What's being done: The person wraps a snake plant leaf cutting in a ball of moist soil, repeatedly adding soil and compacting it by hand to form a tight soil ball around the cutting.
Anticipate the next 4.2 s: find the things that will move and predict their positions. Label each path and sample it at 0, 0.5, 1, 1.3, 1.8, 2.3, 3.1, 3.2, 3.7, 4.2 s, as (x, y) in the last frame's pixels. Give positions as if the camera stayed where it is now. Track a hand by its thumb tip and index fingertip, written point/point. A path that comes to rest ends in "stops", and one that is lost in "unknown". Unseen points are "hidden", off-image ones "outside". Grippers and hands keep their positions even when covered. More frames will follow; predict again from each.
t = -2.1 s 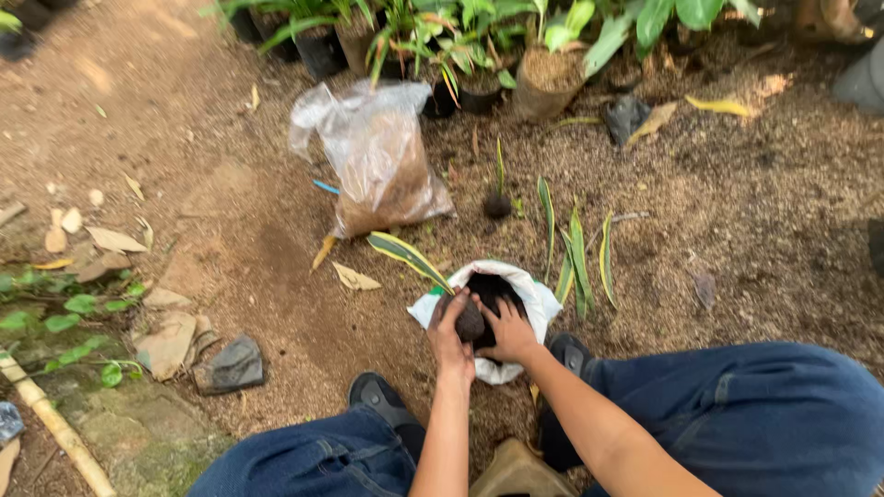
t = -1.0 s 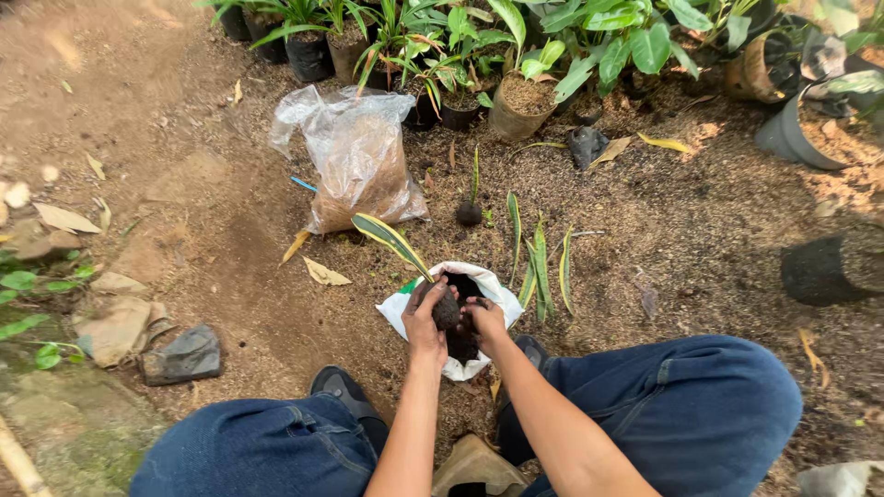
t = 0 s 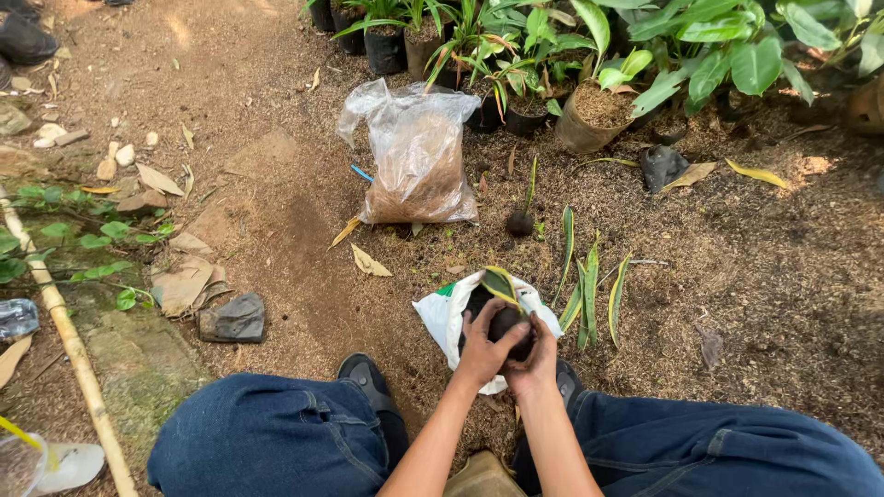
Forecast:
snake plant cutting in soil ball: (508, 329) (499, 328) (506, 330) (513, 339) (518, 348) (519, 356) (525, 357) (526, 357) (526, 345) (525, 344)
left hand: (526, 329)/(510, 305) (524, 329)/(513, 314) (538, 331)/(517, 314) (546, 343)/(529, 313) (554, 352)/(542, 339) (547, 353)/(540, 346) (561, 339)/(561, 343) (560, 336)/(561, 339) (535, 312)/(544, 330) (552, 330)/(548, 332)
right hand: (535, 318)/(514, 311) (533, 321)/(519, 317) (530, 318)/(516, 316) (540, 326)/(524, 322) (543, 326)/(523, 322) (542, 327)/(526, 326) (547, 333)/(531, 323) (545, 331)/(528, 323) (556, 326)/(526, 321) (554, 324)/(534, 315)

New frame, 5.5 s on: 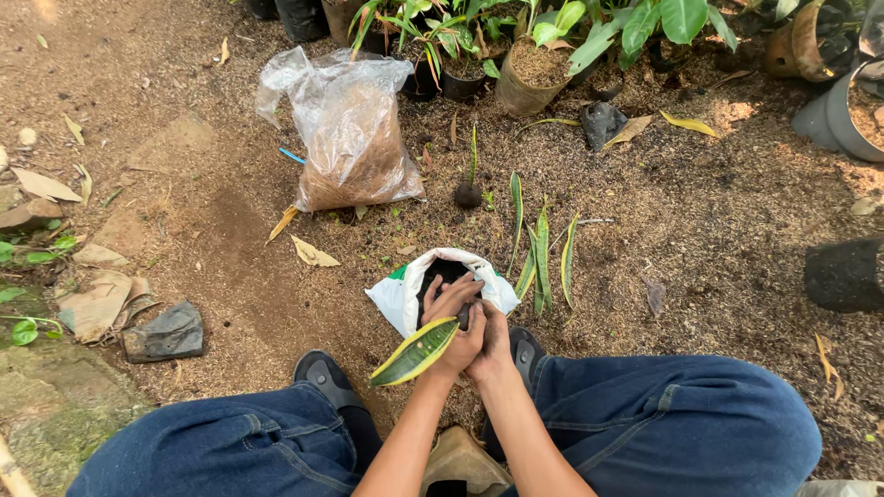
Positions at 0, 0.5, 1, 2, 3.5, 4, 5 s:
snake plant cutting in soil ball: (467, 316) (463, 312) (468, 314) (470, 311) (507, 293) (496, 299) (495, 298)
left hand: (477, 307)/(479, 287) (470, 303)/(474, 278) (480, 310)/(471, 266) (481, 291)/(422, 237) (468, 308)/(472, 290) (470, 323)/(477, 311) (409, 297)/(412, 285)
right hand: (481, 298)/(463, 292) (487, 294)/(463, 285) (500, 280)/(467, 271) (493, 287)/(462, 285) (540, 276)/(507, 265) (526, 279)/(489, 273) (525, 278)/(496, 270)

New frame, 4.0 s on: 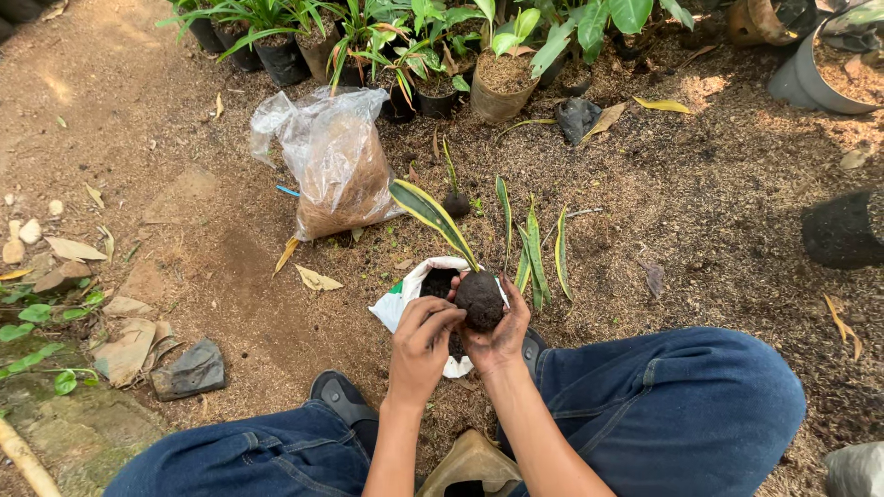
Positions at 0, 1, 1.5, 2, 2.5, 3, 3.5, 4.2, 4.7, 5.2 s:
snake plant cutting in soil ball: (479, 298) (480, 298) (458, 299) (421, 318) (439, 326) (442, 328) (442, 327) (452, 330) (434, 331) (443, 333)
left hand: (452, 322)/(457, 310) (393, 304)/(393, 292) (482, 321)/(435, 267) (405, 301)/(416, 273) (388, 300)/(390, 274) (397, 289)/(399, 266) (390, 292)/(428, 265) (396, 294)/(431, 269) (388, 295)/(429, 274) (390, 296)/(423, 272)
right hand: (506, 276)/(470, 274) (506, 276)/(479, 271) (499, 280)/(459, 271) (488, 274)/(443, 257) (431, 303)/(431, 295) (436, 311)/(441, 302) (431, 323)/(432, 275) (473, 294)/(464, 301) (439, 307)/(439, 304) (431, 317)/(436, 316)

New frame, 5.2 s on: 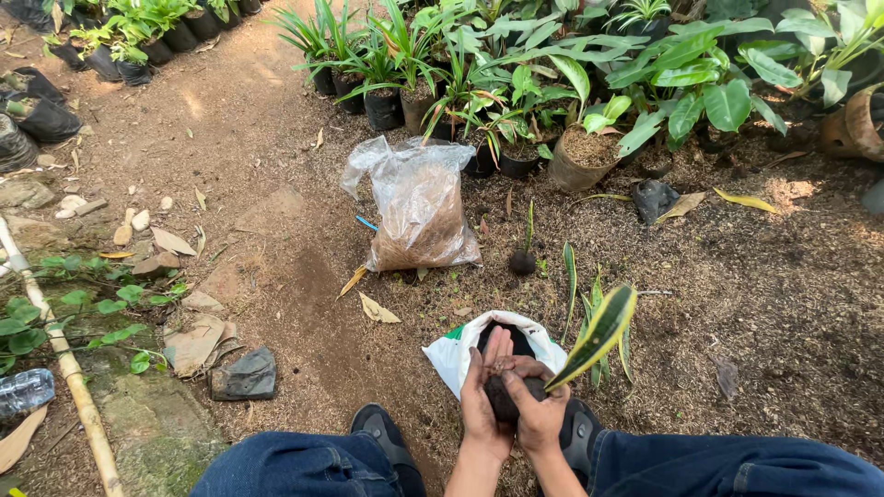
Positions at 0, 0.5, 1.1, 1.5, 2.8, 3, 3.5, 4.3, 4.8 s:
snake plant cutting in soil ball: (517, 395) (509, 391) (520, 388) (537, 389) (545, 400) (540, 397) (556, 397) (526, 404) (524, 403)
left hand: (470, 348)/(501, 328) (463, 344)/(489, 321) (506, 356)/(504, 331) (517, 360)/(503, 331) (516, 363)/(530, 336) (479, 354)/(511, 321) (560, 379)/(539, 322) (475, 352)/(481, 322) (466, 350)/(490, 319)
right hand: (507, 376)/(512, 376) (509, 384)/(503, 369) (526, 364)/(516, 347) (557, 362)/(540, 332) (544, 385)/(536, 367) (550, 377)/(540, 359) (561, 369)/(542, 363) (519, 384)/(516, 386) (521, 386)/(517, 383)

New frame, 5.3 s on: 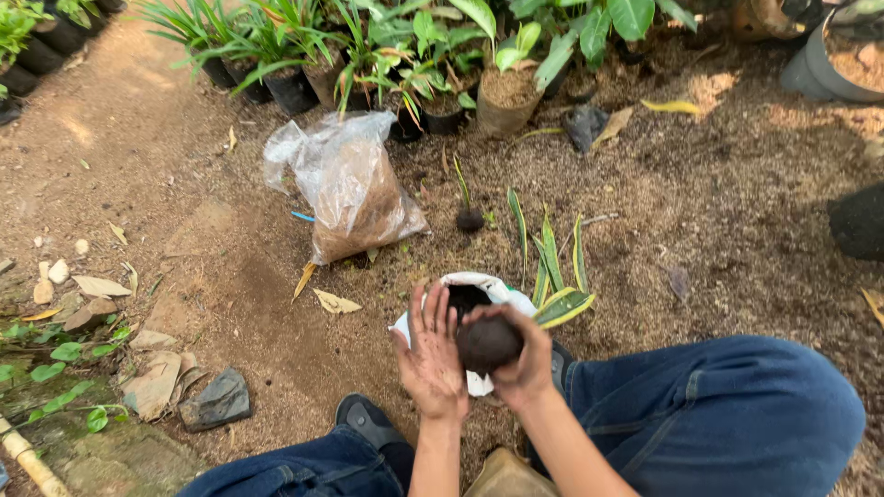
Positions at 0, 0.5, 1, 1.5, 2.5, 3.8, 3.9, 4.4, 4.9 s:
snake plant cutting in soil ball: (490, 344) (482, 331) (507, 322) (502, 325) (509, 311) (506, 311) (505, 314) (508, 313) (494, 332)
left hand: (391, 334)/(418, 286) (413, 332)/(439, 283) (499, 346)/(482, 327) (444, 322)/(441, 323) (429, 338)/(413, 299) (497, 337)/(488, 324) (496, 338)/(488, 325) (410, 323)/(420, 330) (397, 323)/(428, 294)
right hand: (512, 305)/(490, 310) (494, 326)/(479, 290) (522, 300)/(509, 295) (528, 293)/(498, 290) (539, 289)/(511, 280) (536, 291)/(508, 281) (535, 291)/(509, 281) (538, 291)/(509, 282) (516, 302)/(495, 299)

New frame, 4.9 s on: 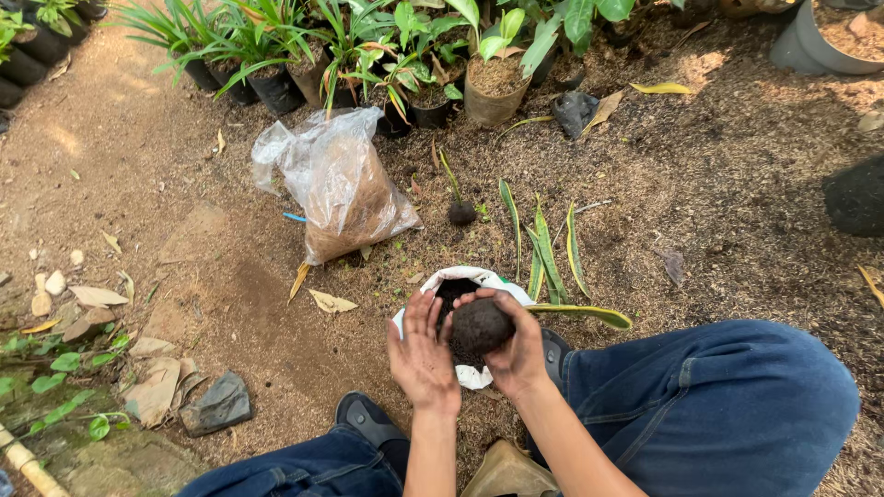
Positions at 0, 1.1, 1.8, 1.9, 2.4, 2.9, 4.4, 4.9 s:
snake plant cutting in soil ball: (482, 327) (462, 373) (451, 365) (445, 364) (444, 347) (461, 345) (491, 337) (491, 327)
left hand: (384, 322)/(415, 292) (416, 335)/(438, 318) (395, 319)/(443, 294) (393, 321)/(435, 296) (386, 332)/(417, 301) (380, 325)/(419, 282) (425, 324)/(447, 282) (484, 337)/(475, 289)
right hand: (502, 296)/(482, 294) (442, 374)/(440, 363) (436, 362)/(432, 351) (425, 370)/(424, 349) (428, 359)/(442, 299) (436, 353)/(456, 280) (501, 303)/(495, 297) (507, 303)/(500, 306)

